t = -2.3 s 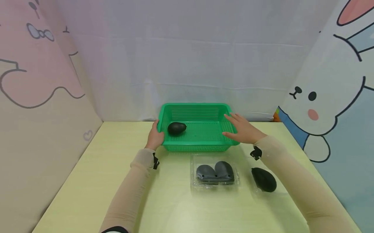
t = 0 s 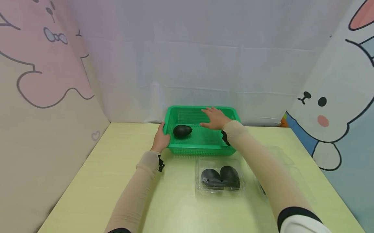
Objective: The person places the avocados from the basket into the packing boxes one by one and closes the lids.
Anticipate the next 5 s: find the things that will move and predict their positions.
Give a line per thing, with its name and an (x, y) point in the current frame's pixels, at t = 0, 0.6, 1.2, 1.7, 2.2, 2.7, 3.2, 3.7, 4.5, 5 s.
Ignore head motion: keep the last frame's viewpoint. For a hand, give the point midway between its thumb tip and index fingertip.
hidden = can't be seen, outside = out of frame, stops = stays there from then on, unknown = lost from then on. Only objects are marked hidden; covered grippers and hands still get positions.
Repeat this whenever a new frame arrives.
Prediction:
dark avocado: (182, 131) (182, 131) (182, 131) (180, 132) (180, 131) (180, 135) (184, 137) (188, 133) (194, 127) (199, 122)
right hand: (200, 117) (193, 118) (184, 118) (178, 124) (178, 131) (179, 134) (183, 137) (186, 132) (192, 126) (197, 122)

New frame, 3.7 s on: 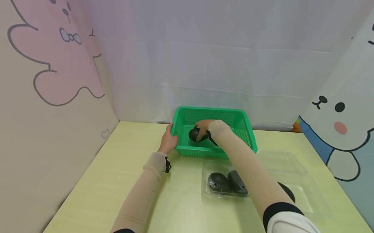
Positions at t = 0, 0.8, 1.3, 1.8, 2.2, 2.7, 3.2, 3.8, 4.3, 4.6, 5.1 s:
dark avocado: (196, 135) (202, 128) (208, 124) (214, 123) (218, 122) (225, 123) (233, 125) (243, 129) (254, 139) (263, 143) (276, 153)
right hand: (194, 133) (200, 128) (206, 124) (211, 123) (215, 122) (221, 124) (229, 125) (240, 129) (251, 138) (260, 144) (272, 153)

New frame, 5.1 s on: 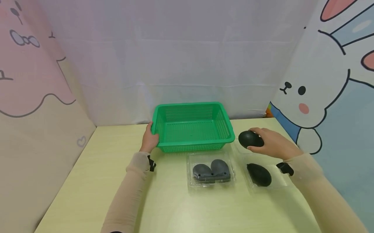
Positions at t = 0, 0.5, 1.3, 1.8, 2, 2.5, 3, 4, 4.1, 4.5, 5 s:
dark avocado: (251, 140) (267, 150) (276, 164) (275, 169) stops
left hand: (152, 128) (152, 128) (152, 128) (152, 128) (152, 128) (152, 128) (152, 126) (186, 125) (193, 128) (225, 139) (242, 149)
right hand: (248, 140) (263, 149) (272, 164) (272, 168) (270, 169) (269, 169) (269, 167) (273, 164) (275, 162) (279, 154) (277, 147)

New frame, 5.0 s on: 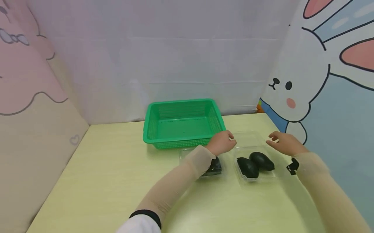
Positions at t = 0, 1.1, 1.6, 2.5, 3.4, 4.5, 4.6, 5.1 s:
clear plastic clamshell box: (251, 155) (251, 155) (252, 154) (259, 160) (255, 159) (251, 156) stops
left hand: (233, 142) (232, 143) (234, 142) (242, 149) (236, 162) (234, 159) stops
right hand: (265, 139) (264, 142) (266, 138) (281, 146) (273, 156) stops

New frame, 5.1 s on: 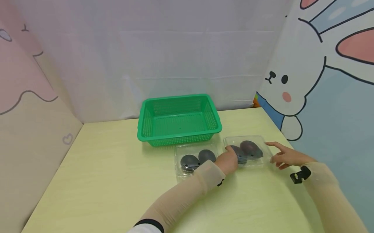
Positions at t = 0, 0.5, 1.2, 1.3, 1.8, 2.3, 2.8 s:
left hand: (230, 155) (229, 154) (229, 154) (229, 154) (229, 154) (231, 157) (208, 134)
right hand: (267, 151) (266, 151) (265, 151) (266, 151) (265, 151) (267, 151) (262, 135)

